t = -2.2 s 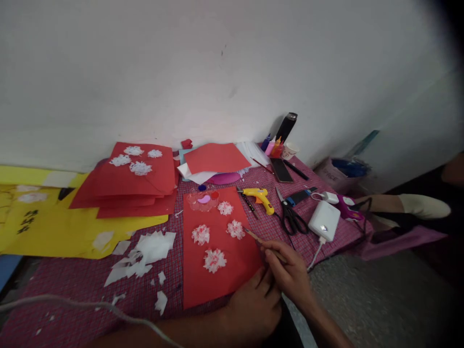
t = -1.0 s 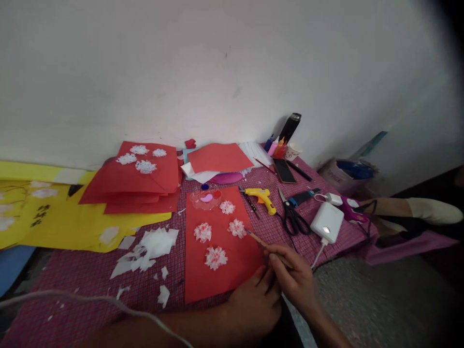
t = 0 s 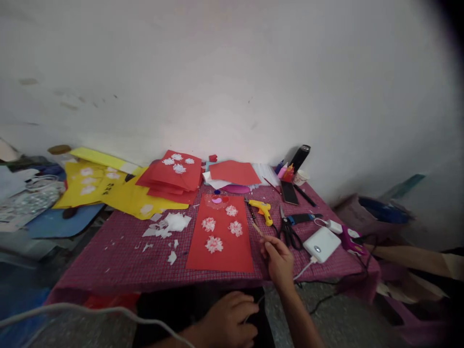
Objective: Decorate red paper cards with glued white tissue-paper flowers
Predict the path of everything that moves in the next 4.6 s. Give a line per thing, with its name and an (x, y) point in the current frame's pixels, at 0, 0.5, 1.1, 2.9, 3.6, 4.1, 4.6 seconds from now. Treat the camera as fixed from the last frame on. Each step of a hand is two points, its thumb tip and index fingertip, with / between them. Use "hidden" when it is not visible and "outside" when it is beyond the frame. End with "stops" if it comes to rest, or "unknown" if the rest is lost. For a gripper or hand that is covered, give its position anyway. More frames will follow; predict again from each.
thin wooden paintbrush: (260, 232) (257, 234) (262, 234) hidden (205, 203) stops
right hand: (266, 242)/(265, 239) (264, 244)/(262, 241) (269, 246)/(268, 241) (261, 246)/(257, 243) (258, 249)/(254, 246) (254, 249)/(251, 245) (254, 257)/(252, 252)

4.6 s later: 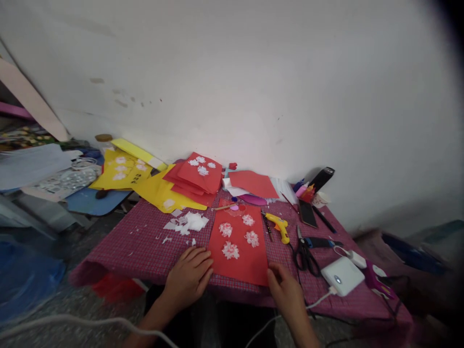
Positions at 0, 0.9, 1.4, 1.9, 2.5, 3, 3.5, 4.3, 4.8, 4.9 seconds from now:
red card with four pink-tinted flowers: (239, 241) (239, 241) (239, 241) (239, 241) (239, 241) (239, 241) (241, 243) (243, 261) (246, 266) (247, 267)
left hand: (209, 270)/(216, 264) (219, 224)/(222, 223) (228, 211)/(228, 212) (227, 210)/(230, 210) (226, 212)/(227, 213) (225, 213)/(229, 211) (225, 209)/(226, 209) (224, 208)/(226, 207) (223, 215)/(229, 208) (220, 225)/(225, 218)
right hand: (270, 272)/(267, 267) (268, 269)/(266, 264) (269, 269)/(266, 264) (269, 270)/(266, 264) (269, 269)/(265, 264) (269, 269)/(265, 264) (273, 270)/(269, 265) (275, 301)/(271, 287) (286, 304)/(283, 294) (289, 305)/(285, 295)

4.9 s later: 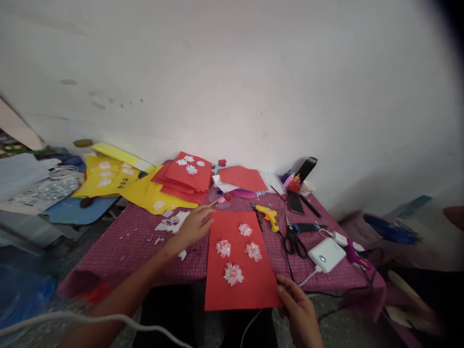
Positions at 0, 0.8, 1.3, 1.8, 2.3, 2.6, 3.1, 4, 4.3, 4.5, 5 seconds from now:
left hand: (210, 220)/(215, 213) (213, 288)/(219, 288) (212, 292)/(219, 288) (214, 290)/(221, 284) (213, 288)/(219, 282) (213, 288)/(219, 281) (214, 290)/(219, 280) (218, 294)/(220, 286) (218, 297)/(220, 289) (217, 299)/(219, 295) (218, 300)/(218, 293)
right hand: (278, 286)/(275, 278) (272, 295)/(266, 295) (269, 295)/(261, 297) (270, 296)/(262, 296) (270, 297)/(262, 294) (270, 297)/(262, 295) (270, 296)/(262, 295) stops

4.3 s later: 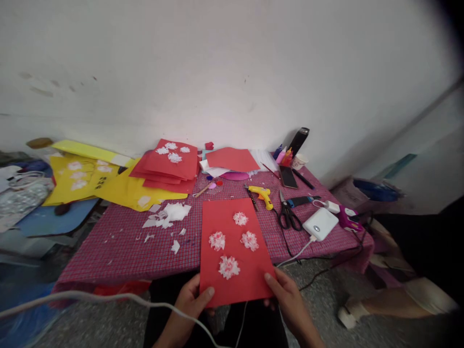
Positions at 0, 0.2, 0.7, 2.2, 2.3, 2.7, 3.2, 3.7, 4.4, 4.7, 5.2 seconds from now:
left hand: (215, 285)/(217, 275) (214, 287)/(217, 280) (215, 287)/(216, 279) (214, 287)/(217, 281) (214, 288)/(217, 281) (214, 288)/(217, 280) (214, 287)/(216, 282) (213, 286)/(215, 282) (208, 285)/(214, 288) stops

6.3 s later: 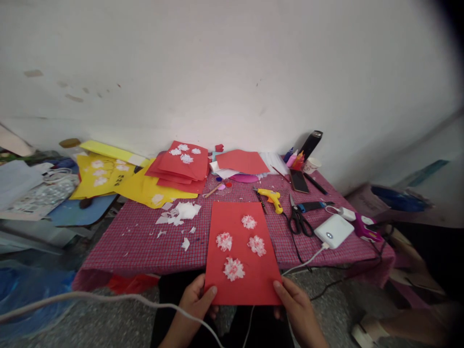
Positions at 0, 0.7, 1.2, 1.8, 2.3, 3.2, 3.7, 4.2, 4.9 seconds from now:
red card with four pink-tinted flowers: (240, 249) (241, 249) (240, 244) (207, 182) (178, 148) (177, 158) stops
left hand: (219, 284)/(219, 281) (219, 286)/(221, 280) (216, 281)/(218, 278) (183, 209)/(183, 208) (157, 160)/(155, 159) (157, 192)/(156, 189) (225, 249)/(236, 242) (226, 176)/(227, 176) (224, 164)/(225, 169)
right hand: (274, 280)/(266, 281) (275, 282)/(266, 281) (274, 277)/(266, 277) (231, 199)/(230, 206) (195, 161)/(192, 162) (281, 243)/(277, 241) (276, 233)/(270, 234) (270, 232)/(265, 233) (269, 233)/(264, 234)

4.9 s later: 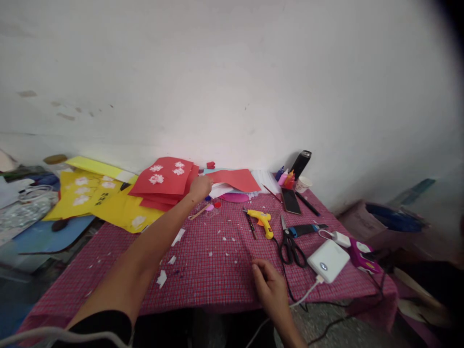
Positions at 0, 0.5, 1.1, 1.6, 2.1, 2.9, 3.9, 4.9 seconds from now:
plain red paper sheet: (233, 180) (234, 179) (234, 179) (235, 180) (235, 179) hidden (235, 180) (235, 220)

